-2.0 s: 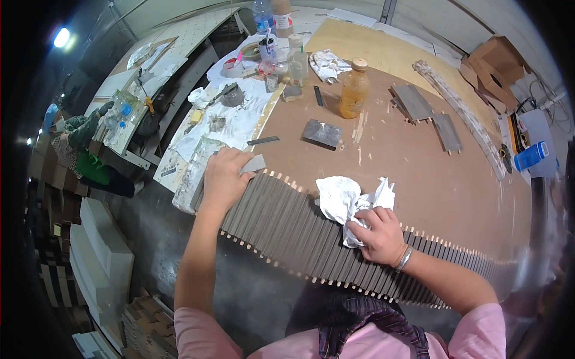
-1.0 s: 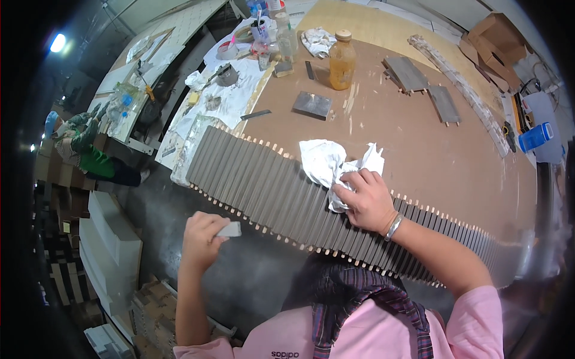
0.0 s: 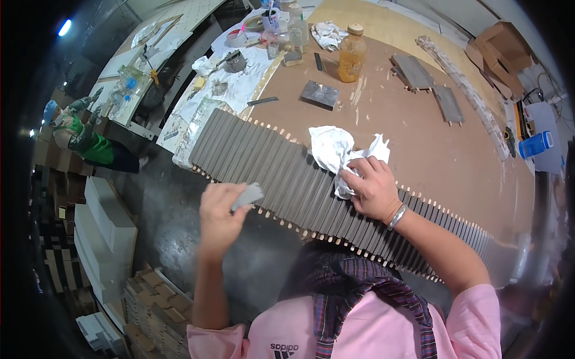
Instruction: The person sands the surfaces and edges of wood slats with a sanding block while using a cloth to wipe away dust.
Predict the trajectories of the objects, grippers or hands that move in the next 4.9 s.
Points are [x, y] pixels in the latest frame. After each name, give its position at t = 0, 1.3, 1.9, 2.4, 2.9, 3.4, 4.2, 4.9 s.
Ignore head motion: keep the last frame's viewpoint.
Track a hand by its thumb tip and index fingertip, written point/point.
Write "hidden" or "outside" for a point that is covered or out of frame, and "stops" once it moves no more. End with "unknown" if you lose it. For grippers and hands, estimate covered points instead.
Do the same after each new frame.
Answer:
small grey sanding block: [248, 196] [284, 187] [266, 229] [297, 211] [284, 222] [286, 214] [296, 232] [318, 156]
crumpled white cloth: [343, 155] [407, 183] [403, 195] [403, 193] [401, 193] [401, 193] [403, 194] [396, 191]
left hand: [245, 207]/[244, 188] [273, 195]/[285, 177] [261, 233]/[273, 222] [285, 212]/[303, 203] [272, 224]/[290, 213] [275, 220]/[290, 207] [285, 232]/[300, 220] [305, 162]/[318, 147]
right hand: [357, 190]/[343, 174] [424, 183]/[415, 178] [407, 213]/[416, 206] [409, 210]/[417, 204] [403, 211]/[414, 203] [404, 211]/[414, 203] [404, 211]/[414, 203] [395, 211]/[407, 203]

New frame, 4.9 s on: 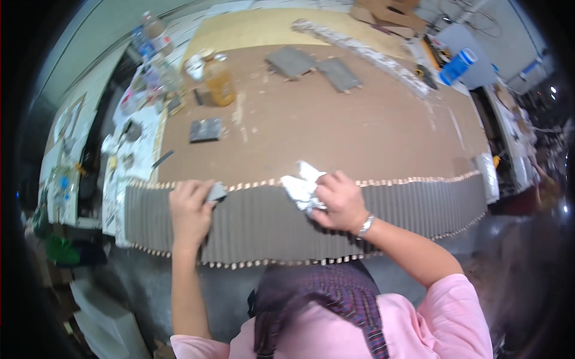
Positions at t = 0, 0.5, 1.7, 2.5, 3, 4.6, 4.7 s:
small grey sanding block: [215, 192] [202, 193] [175, 136] stops
crumpled white cloth: [305, 188] [310, 185] [310, 187] [289, 204] [374, 214] [368, 220] [368, 231]
left hand: [209, 202]/[211, 184] [199, 201]/[190, 175] [171, 128]/[174, 118] [258, 253]/[236, 206] [334, 249]/[356, 226] [286, 238]/[293, 214] [287, 244]/[297, 223]
right hand: [314, 208]/[321, 196] [316, 206]/[322, 195] [309, 205]/[316, 193] [279, 211]/[282, 194] [363, 260]/[361, 252] [373, 265]/[366, 259] [373, 264]/[366, 258]

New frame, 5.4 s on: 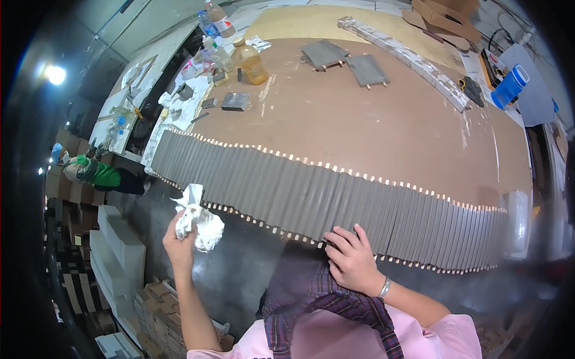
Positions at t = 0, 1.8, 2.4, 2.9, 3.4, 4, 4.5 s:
crumpled white cloth: [199, 221] [295, 132] stops

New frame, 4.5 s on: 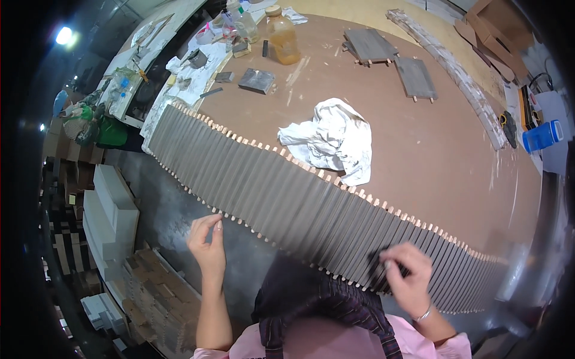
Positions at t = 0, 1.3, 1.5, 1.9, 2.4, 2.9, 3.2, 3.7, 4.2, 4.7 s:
small grey sanding block: [224, 77] [224, 77] [222, 77] [228, 76] [205, 152] [231, 188] [235, 192] [246, 175] [238, 172] [241, 178]
crumpled white cloth: [330, 141] [328, 215] [325, 211] [325, 209] [330, 228] [354, 263] stops
left hand: [218, 223]/[219, 217] [189, 110]/[194, 106] [212, 84]/[215, 77] [217, 83]/[217, 75] [207, 163]/[204, 138] [224, 193]/[215, 184] [233, 201]/[227, 195] [240, 184]/[241, 173] [233, 181]/[232, 168] [232, 185]/[234, 167]
right hand: [388, 259]/[385, 254] [350, 228]/[371, 201] [344, 221]/[366, 200] [345, 220]/[360, 197] [353, 229]/[350, 218] [357, 267]/[358, 261] [351, 265]/[352, 258] stops

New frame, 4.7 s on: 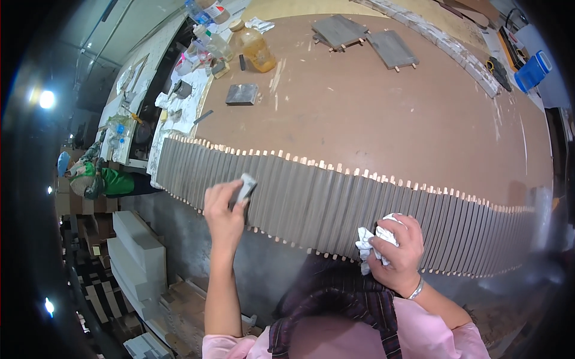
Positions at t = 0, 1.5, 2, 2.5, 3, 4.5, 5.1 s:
small grey sanding block: [245, 188] [279, 172] [286, 164] [279, 154] [283, 190] [289, 161] [261, 180]
left hand: [239, 197]/[236, 179] [281, 181]/[274, 158] [284, 173]/[274, 157] [271, 168]/[266, 143] [263, 199]/[282, 189] [279, 174]/[286, 162] [256, 192]/[257, 184]

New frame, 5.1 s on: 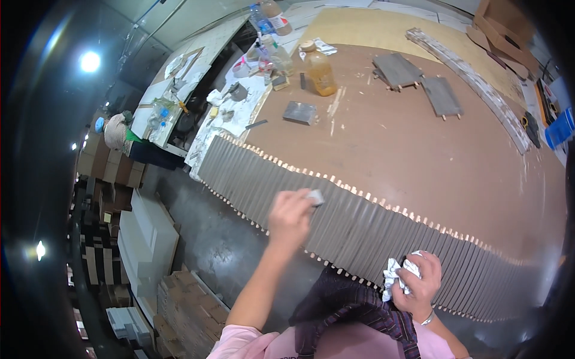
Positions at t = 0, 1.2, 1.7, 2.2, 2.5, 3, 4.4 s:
small grey sanding block: [314, 198] [229, 140] [238, 147] [208, 192] [219, 172] [271, 126] [266, 129]
crumpled white cloth: [400, 275] [411, 274] [414, 275] [416, 275] [416, 274] [412, 274] [378, 263]
left hand: [303, 208]/[307, 200] [231, 147]/[232, 140] [228, 151]/[231, 142] [203, 194]/[205, 183] [205, 168]/[215, 161] [266, 117]/[270, 117] [316, 231]/[330, 209]
right hand: [396, 282]/[400, 273] [409, 281]/[416, 269] [410, 282]/[419, 269] [411, 281]/[422, 270] [411, 280]/[422, 270] [408, 281]/[417, 268] [388, 256]/[396, 240]

